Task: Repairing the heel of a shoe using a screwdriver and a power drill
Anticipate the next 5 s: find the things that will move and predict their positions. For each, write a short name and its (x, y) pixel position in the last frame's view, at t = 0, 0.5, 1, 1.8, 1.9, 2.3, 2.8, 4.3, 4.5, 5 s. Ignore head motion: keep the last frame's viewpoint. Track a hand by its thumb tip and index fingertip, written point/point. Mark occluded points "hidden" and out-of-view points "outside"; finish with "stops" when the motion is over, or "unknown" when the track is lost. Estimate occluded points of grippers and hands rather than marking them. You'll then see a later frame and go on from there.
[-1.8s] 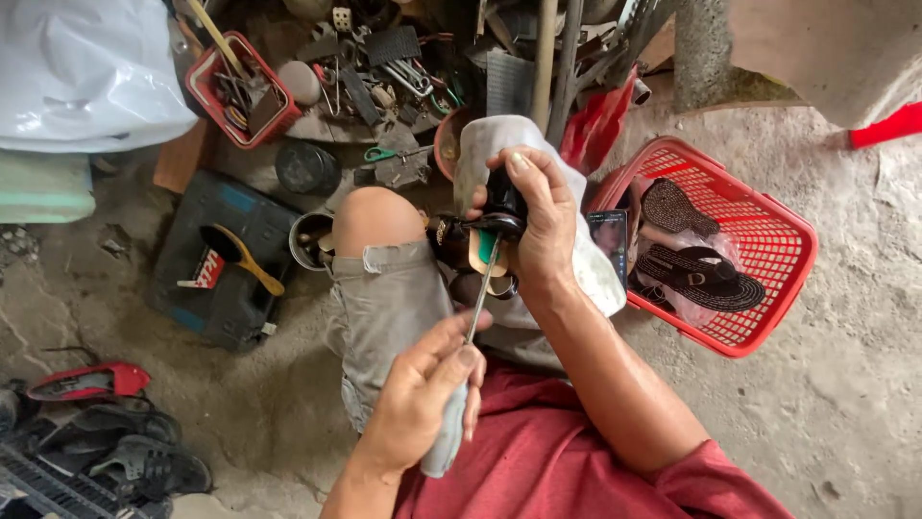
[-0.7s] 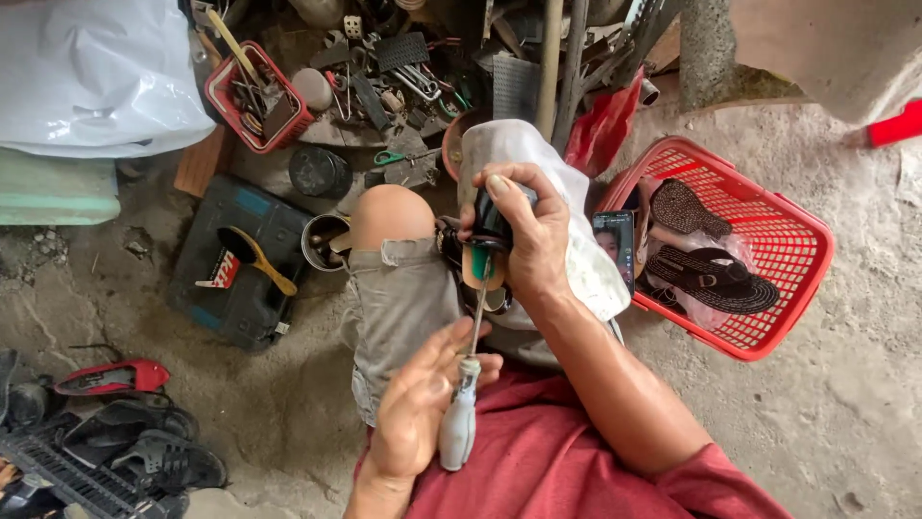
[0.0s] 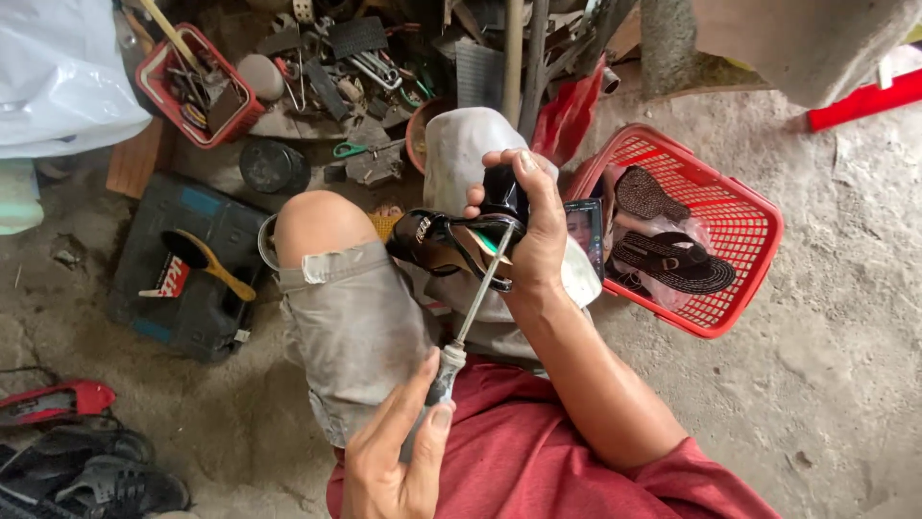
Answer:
black block-heeled shoe: (468, 239) (470, 216) (473, 209) (452, 209) (453, 205) (459, 199) (464, 220) (467, 227) (469, 221) (475, 198)
gray-handled screwdriver: (452, 358) (441, 337) (448, 324) (435, 335) (433, 334) (427, 313) (440, 342) (451, 357) (449, 350) (446, 318)
left hand: (438, 414)/(432, 361) (426, 386)/(421, 336) (428, 374)/(427, 324) (420, 364)/(434, 327) (422, 363)/(426, 321) (428, 347)/(419, 303) (429, 364)/(446, 320) (445, 360)/(475, 324) (433, 345)/(475, 315) (451, 333)/(445, 288)
right hand: (520, 158)/(513, 160) (529, 135)/(516, 144) (534, 128)/(519, 138) (481, 132)/(478, 139) (483, 132)/(479, 139) (487, 120)/(480, 131) (487, 140)/(482, 147) (490, 153)/(485, 154) (484, 144)/(479, 149) (485, 125)/(472, 131)

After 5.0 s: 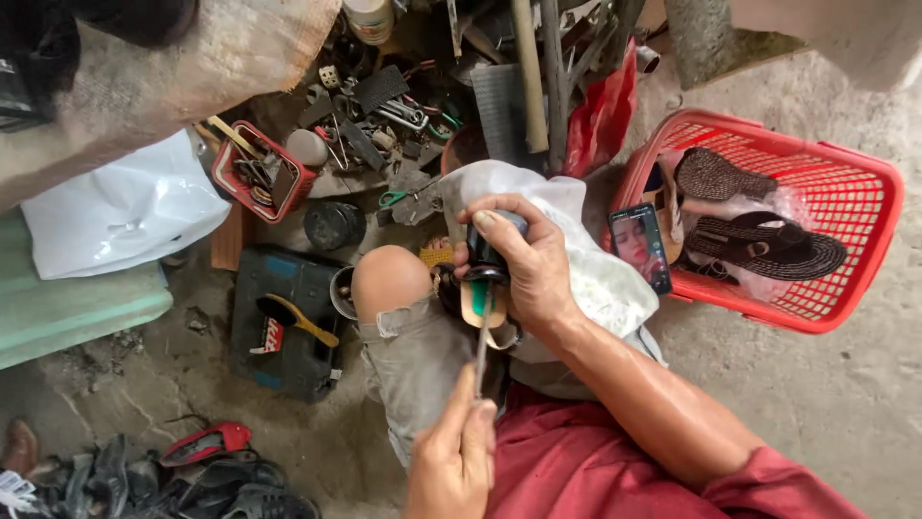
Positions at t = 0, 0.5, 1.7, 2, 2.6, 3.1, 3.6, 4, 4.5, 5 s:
black block-heeled shoe: (481, 281) (451, 305) (489, 316) (486, 303) (493, 310) (487, 320) (479, 300) (489, 319) (479, 315) (470, 299)
gray-handled screwdriver: (478, 392) (428, 409) (462, 438) (471, 444) (450, 420) (469, 452) (453, 424) (443, 426) (464, 455) (479, 464)
left hand: (484, 408)/(475, 359) (442, 423)/(430, 379) (442, 462)/(471, 425) (456, 467)/(482, 430) (445, 443)/(445, 400) (452, 465)/(485, 430) (445, 441)/(450, 399) (447, 443)/(442, 398) (450, 461)/(494, 450) (469, 471)/(497, 451)
right hand: (477, 210)/(469, 213) (484, 255)/(444, 224) (525, 275)/(501, 282) (513, 256)/(509, 287) (519, 253)/(517, 284) (508, 267)/(510, 298) (499, 251)/(503, 287) (505, 261)/(510, 295) (503, 273)/(507, 301) (492, 261)/(496, 293)

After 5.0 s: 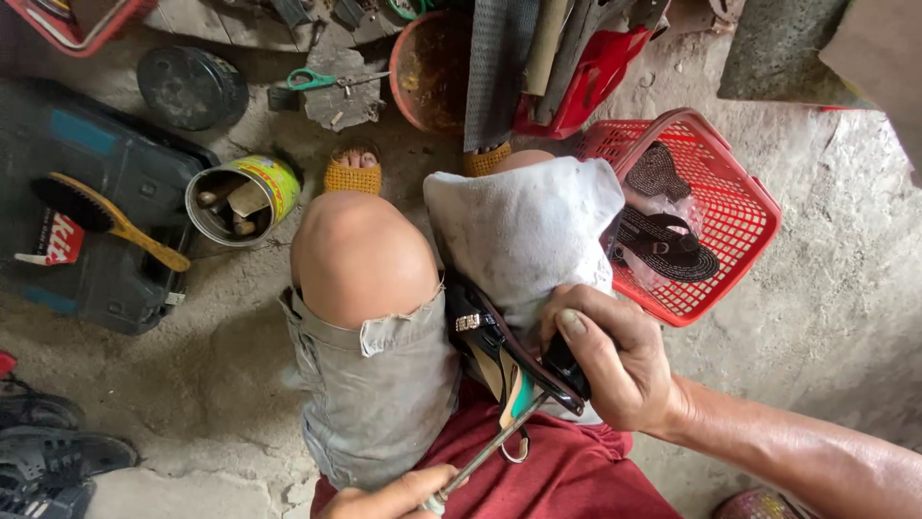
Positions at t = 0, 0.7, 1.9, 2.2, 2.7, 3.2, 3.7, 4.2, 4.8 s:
black block-heeled shoe: (516, 350) (501, 446) (338, 484) (321, 512) (368, 474) outside outside outside (572, 471)
gray-handled screwdriver: (439, 496) outside (174, 480) (179, 440) (230, 401) (272, 502) outside outside outside
left hand: (432, 509)/(457, 476) outside/(380, 506) (243, 464)/(286, 422) (211, 447)/(293, 421) (253, 418)/(257, 443) (336, 495)/(366, 474) outside/(434, 518) outside outside/(492, 481)
right hand: (568, 314)/(548, 345) (562, 468)/(507, 369) outside/(304, 431) outside outside (504, 386)/(489, 342) outside/(483, 437) outside/(572, 496) (538, 490)/(571, 404)

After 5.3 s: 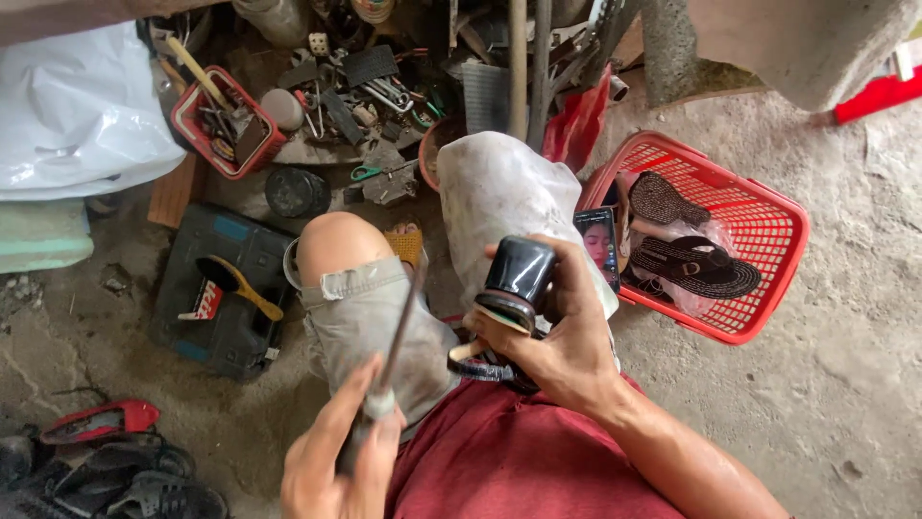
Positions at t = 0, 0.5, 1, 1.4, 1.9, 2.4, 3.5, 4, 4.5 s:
black block-heeled shoe: (507, 310) (468, 306) (465, 317) (484, 304) (490, 295) (501, 292) (440, 296) (429, 276) (413, 274)
gray-handled screwdriver: (380, 398) (368, 442) (384, 452) (362, 452) (417, 414) (426, 403) (407, 418) (415, 393) (405, 389)
left hand: (390, 415)/(373, 371) (334, 470)/(357, 422) (359, 483)/(372, 433) (346, 487)/(344, 436) (404, 447)/(406, 412) (409, 440)/(413, 396) (383, 448)/(411, 423) (400, 423)/(422, 401) (401, 412)/(420, 408)
right hand: (469, 323)/(518, 253) (436, 316)/(470, 254) (489, 340)/(466, 253) (467, 320)/(487, 241) (468, 300)/(489, 246) (492, 295)/(498, 243) (441, 247)/(433, 239) (422, 217)/(409, 219) (409, 211)/(396, 232)

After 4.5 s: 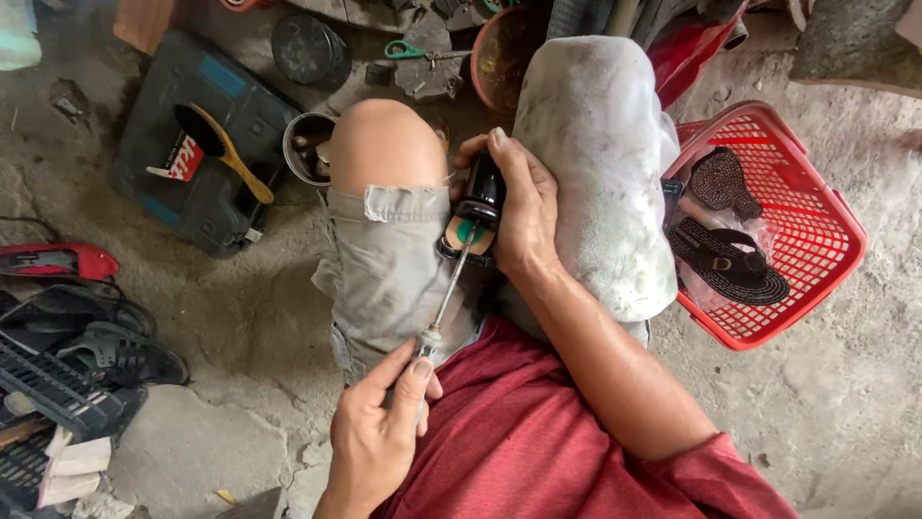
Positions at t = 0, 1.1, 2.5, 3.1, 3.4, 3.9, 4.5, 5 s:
black block-heeled shoe: (475, 216) (484, 234) (493, 229) (498, 221) (504, 228) (501, 223) (482, 354) (457, 369)
gray-handled screwdriver: (429, 342) (439, 349) (449, 355) (451, 337) (469, 356) (452, 290) (376, 340) (366, 313)
left hand: (422, 369)/(440, 364) (431, 362)/(453, 322) (451, 354)/(462, 296) (460, 352)/(464, 294) (467, 350)/(496, 299) (457, 331)/(450, 275) (489, 373)/(416, 300) (447, 359)/(419, 289)
right hand: (495, 135)/(466, 156) (504, 148)/(479, 177) (517, 143)/(488, 161) (525, 133)/(498, 149) (534, 137)/(493, 164) (529, 135)/(499, 166) (559, 266)/(486, 209) (487, 340)/(469, 249)

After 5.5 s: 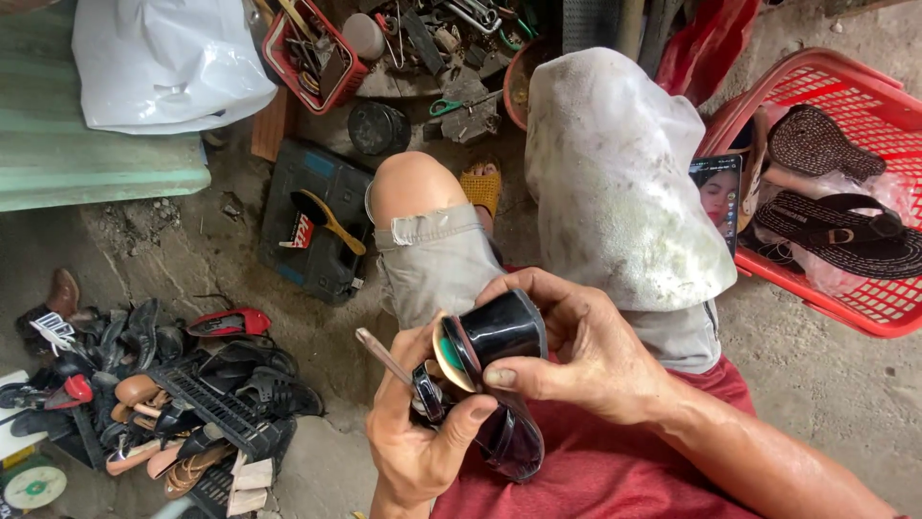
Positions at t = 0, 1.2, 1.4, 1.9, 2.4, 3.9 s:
black block-heeled shoe: (487, 375) (495, 319) (499, 315) (523, 306) (525, 298) (512, 304)
gray-handled screwdriver: (408, 381) (410, 323) (427, 342) (526, 379) (394, 365) (438, 339)
left hand: (482, 403)/(436, 327) (452, 328)/(420, 264) (474, 337)/(440, 282) (521, 367)/(532, 335) (430, 357)/(422, 306) (515, 350)/(467, 295)
right hand: (492, 377)/(483, 315) (487, 258)/(459, 222) (510, 255)/(482, 246) (519, 287)/(501, 214) (511, 302)/(515, 224) (504, 312)/(548, 234)

